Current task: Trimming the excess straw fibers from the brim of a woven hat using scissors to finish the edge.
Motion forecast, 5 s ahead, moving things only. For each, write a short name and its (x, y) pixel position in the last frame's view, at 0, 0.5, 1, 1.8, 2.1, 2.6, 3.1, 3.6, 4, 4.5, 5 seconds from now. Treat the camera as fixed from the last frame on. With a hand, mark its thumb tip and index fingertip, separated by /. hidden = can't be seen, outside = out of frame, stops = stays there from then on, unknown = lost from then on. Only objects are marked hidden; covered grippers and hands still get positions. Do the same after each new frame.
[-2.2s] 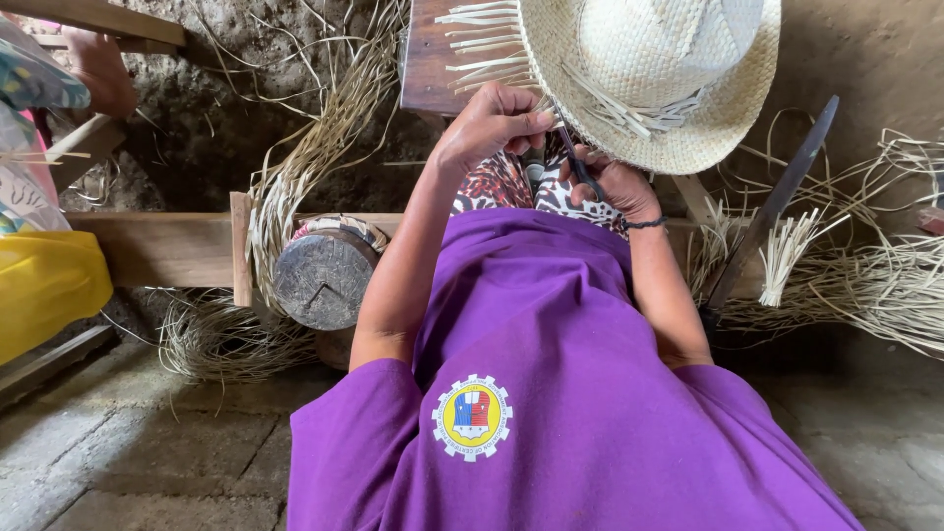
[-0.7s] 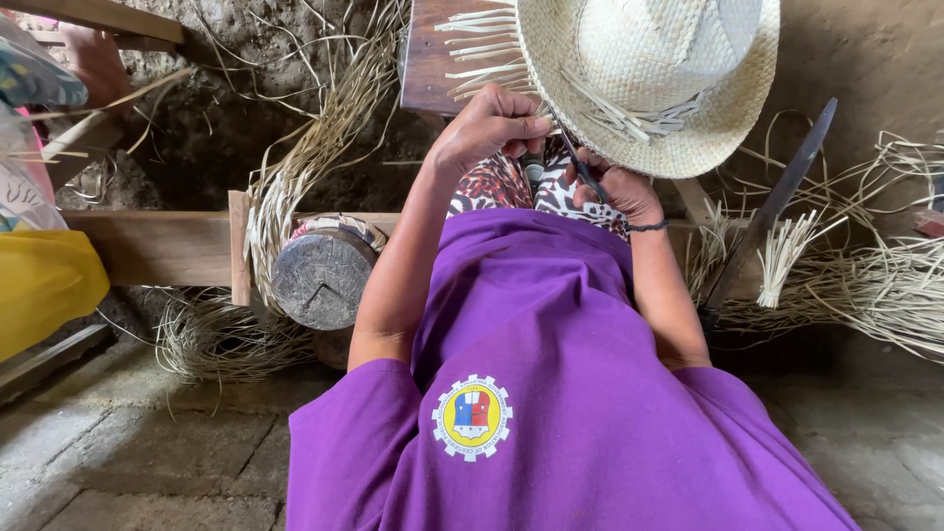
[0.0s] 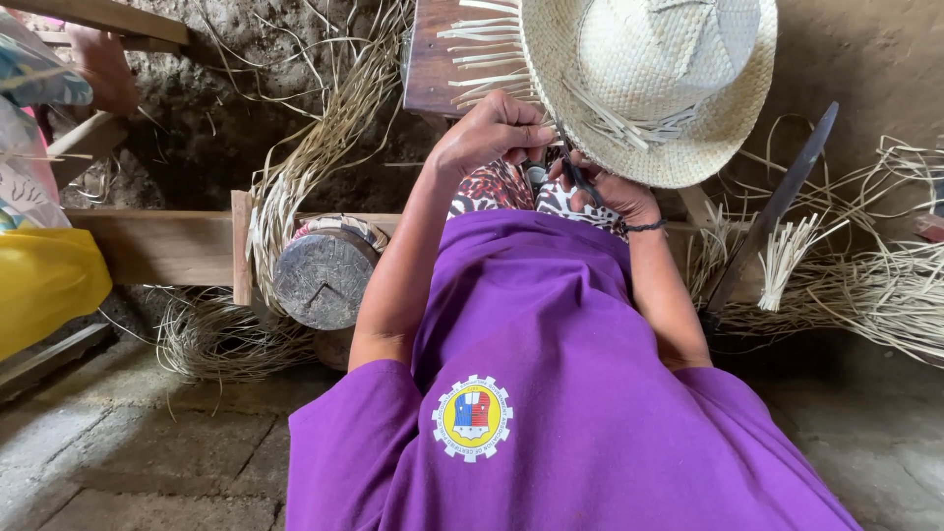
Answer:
woven straw hat: (651, 71) (650, 67) (652, 56) (648, 46) (655, 48) (639, 36) (625, 10) (586, 31) (588, 30) (597, 33) (607, 35)
black-handled scissors: (572, 165) (572, 165) (560, 170) (599, 200) (629, 194) (632, 178) (658, 132) (571, 183) (560, 162) (566, 156) (575, 153)
left hand: (556, 134)/(532, 158) (553, 136)/(534, 156) (592, 104)/(600, 84) (492, 74)/(492, 78) (525, 99)/(517, 107) (529, 104)/(528, 117) (534, 81)/(526, 104) (513, 111)/(492, 126) (517, 109)/(501, 129) (533, 112)/(520, 132) (543, 118)/(525, 137)
right hand: (567, 181)/(553, 176) (634, 125)/(587, 148) (548, 199)/(546, 186) (587, 245)/(579, 209) (602, 223)/(628, 167) (610, 205)/(611, 169) (620, 153)/(646, 102) (563, 220)/(554, 180) (555, 203)/(550, 175) (566, 201)/(552, 166) (600, 195)/(562, 179)

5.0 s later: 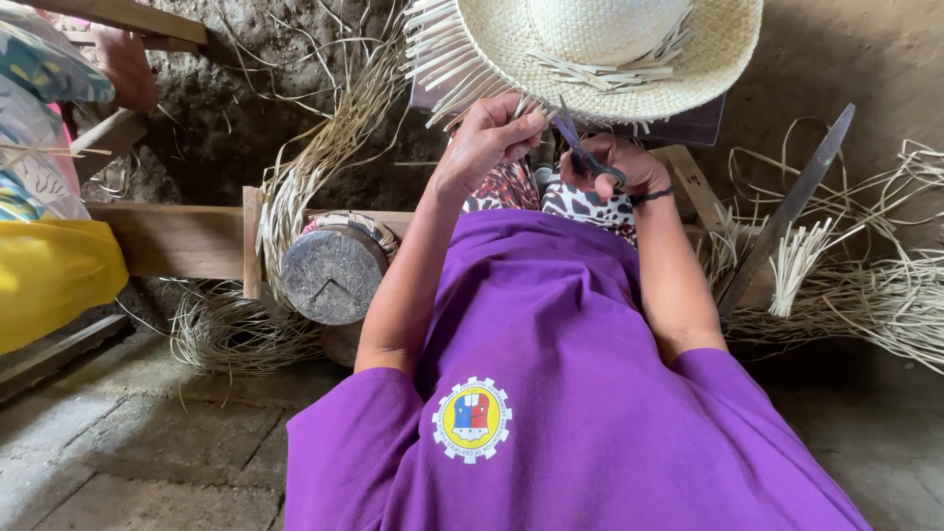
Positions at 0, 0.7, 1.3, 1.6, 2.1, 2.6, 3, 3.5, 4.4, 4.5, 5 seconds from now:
left hand: (545, 116)/(527, 135) (547, 114)/(524, 131) (552, 118)/(531, 135) (557, 124)/(541, 141) (556, 120)/(538, 142) (566, 132)/(552, 151) (562, 127)/(548, 149) (568, 136)/(554, 159) stops
right hand: (604, 194)/(566, 178) (585, 207)/(575, 175) (584, 191)/(571, 156) (584, 184)/(574, 152) (580, 188)/(571, 182) (584, 198)/(568, 161) (592, 218)/(580, 185) (586, 201)/(572, 170) (599, 217)/(578, 188) stops

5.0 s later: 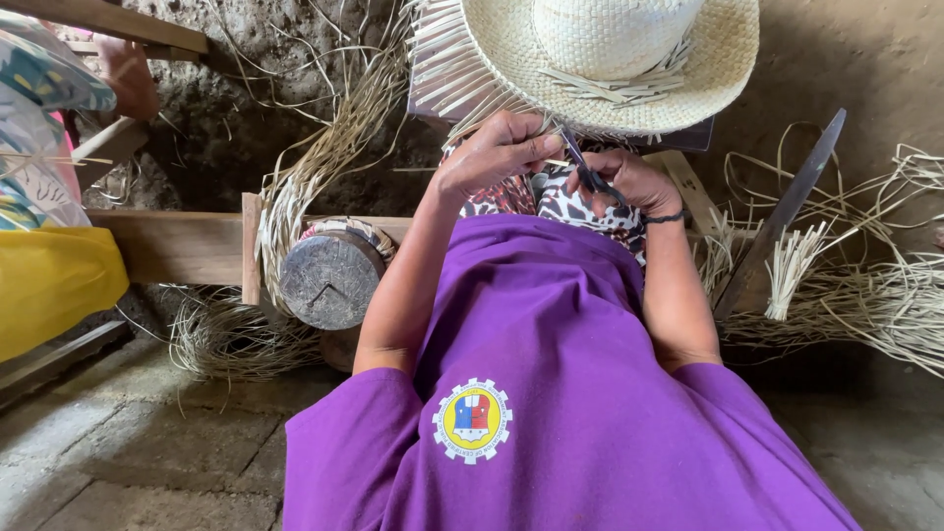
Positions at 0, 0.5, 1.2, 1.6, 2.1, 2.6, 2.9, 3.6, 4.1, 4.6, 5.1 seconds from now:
woven straw hat: (611, 41) (610, 43) (608, 48) (607, 49) (589, 47) (593, 47) (599, 44) (607, 38) (616, 38) stops
black-handled scissors: (583, 168) (580, 159) (579, 167) (574, 161) (561, 176) (550, 176) (560, 175) (577, 159) (576, 151) (577, 159) (580, 159)
left hand: (564, 140)/(544, 161) (567, 148)/(549, 169) (561, 161)/(537, 181) (563, 164)/(539, 184) (583, 106)/(564, 113) (478, 135)/(475, 121) (497, 126)/(480, 140) (520, 113)/(509, 142) (535, 115)/(524, 146) stops
right hand: (595, 224)/(572, 190) (591, 208)/(573, 178) (593, 216)/(568, 166) (587, 203)/(566, 169) (557, 209)/(551, 197) (558, 217)/(544, 193) (558, 212)/(547, 186) (581, 203)/(562, 173) (581, 194)/(560, 167) (585, 207)/(571, 186) (583, 204)/(567, 184)

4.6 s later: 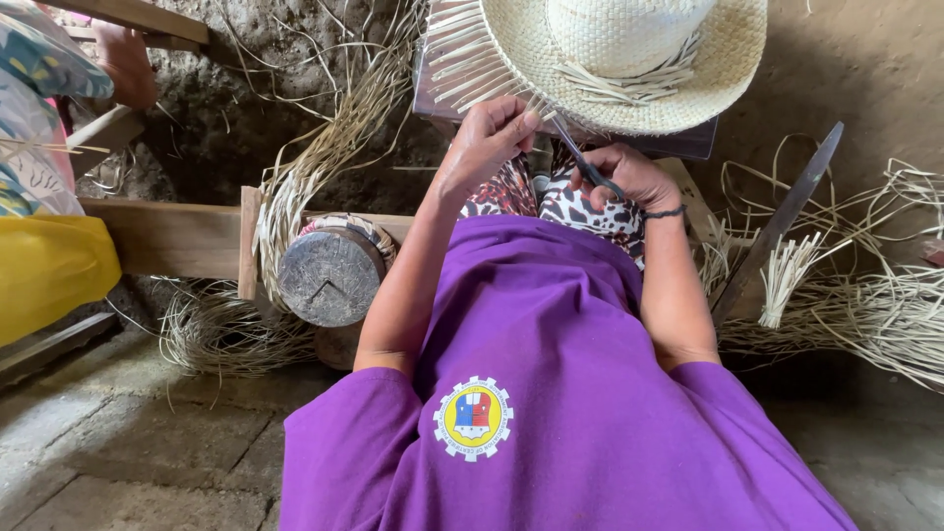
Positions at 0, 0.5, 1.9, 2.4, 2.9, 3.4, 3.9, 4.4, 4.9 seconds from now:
left hand: (541, 112)/(528, 143) (546, 115)/(532, 145) (547, 123)/(544, 142) (548, 131)/(544, 149) (545, 129)/(538, 148) (541, 124)/(534, 146) (543, 129)/(536, 149) (550, 134)/(542, 154) (550, 139)/(541, 157)
right hand: (588, 209)/(574, 188) (586, 206)/(570, 186) (587, 216)/(566, 184) (585, 196)/(572, 163) (582, 215)/(569, 183) (586, 221)/(572, 193) (584, 211)/(567, 170) (593, 215)/(569, 180) (581, 210)/(567, 172)

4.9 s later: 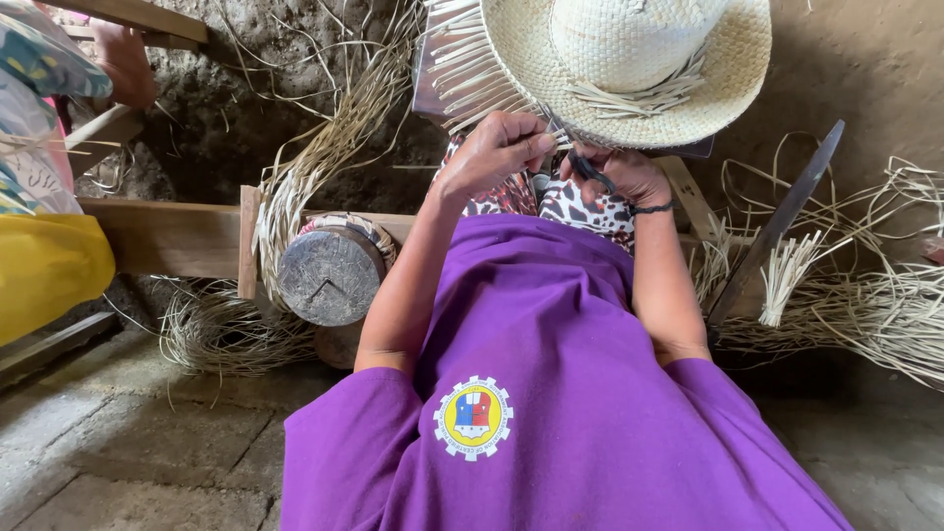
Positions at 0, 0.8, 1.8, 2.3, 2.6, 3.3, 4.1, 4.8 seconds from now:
woven straw hat: (625, 50) (614, 42) (621, 25) (632, 15) (625, 11) (614, 16) (610, 24) (614, 27)
black-handled scissors: (577, 158) (560, 173) (564, 168) (580, 157) (569, 152) (568, 154) stops
left hand: (549, 139)/(540, 157) (578, 76)/(579, 63) (517, 117)/(512, 116) (528, 99)/(526, 124) (516, 98)/(516, 122) (512, 103)/(513, 125) stops
right hand: (580, 210)/(566, 171) (557, 207)/(548, 188) (553, 211)/(551, 176) (576, 204)/(562, 161) (567, 196)/(547, 155) (560, 191)/(558, 164) (566, 206)/(551, 176) (562, 198)/(554, 165)

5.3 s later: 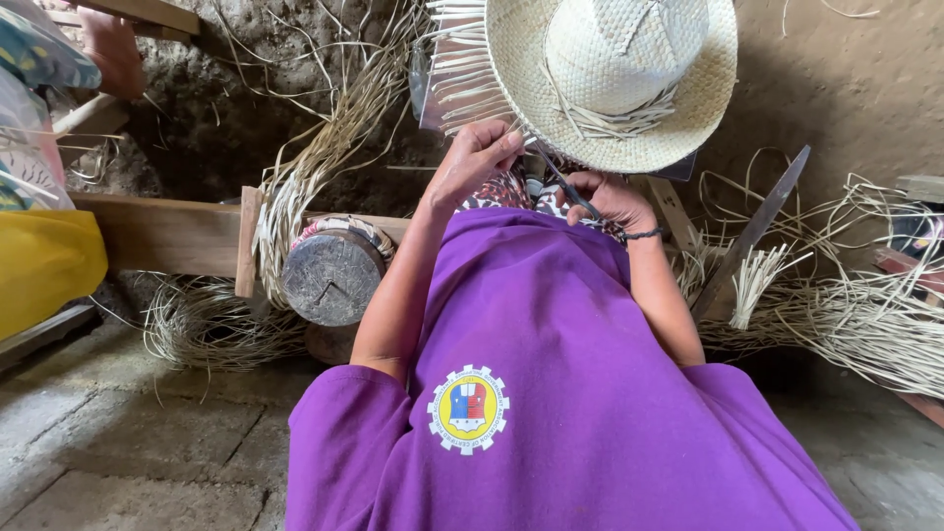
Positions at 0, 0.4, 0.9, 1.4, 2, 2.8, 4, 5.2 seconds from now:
left hand: (520, 134)/(519, 152) (525, 134)/(521, 154) (528, 140)/(523, 162) (527, 142)/(524, 164) (527, 147)/(522, 167) (526, 149)/(521, 170) (522, 150)/(518, 170) (573, 121)/(550, 135)

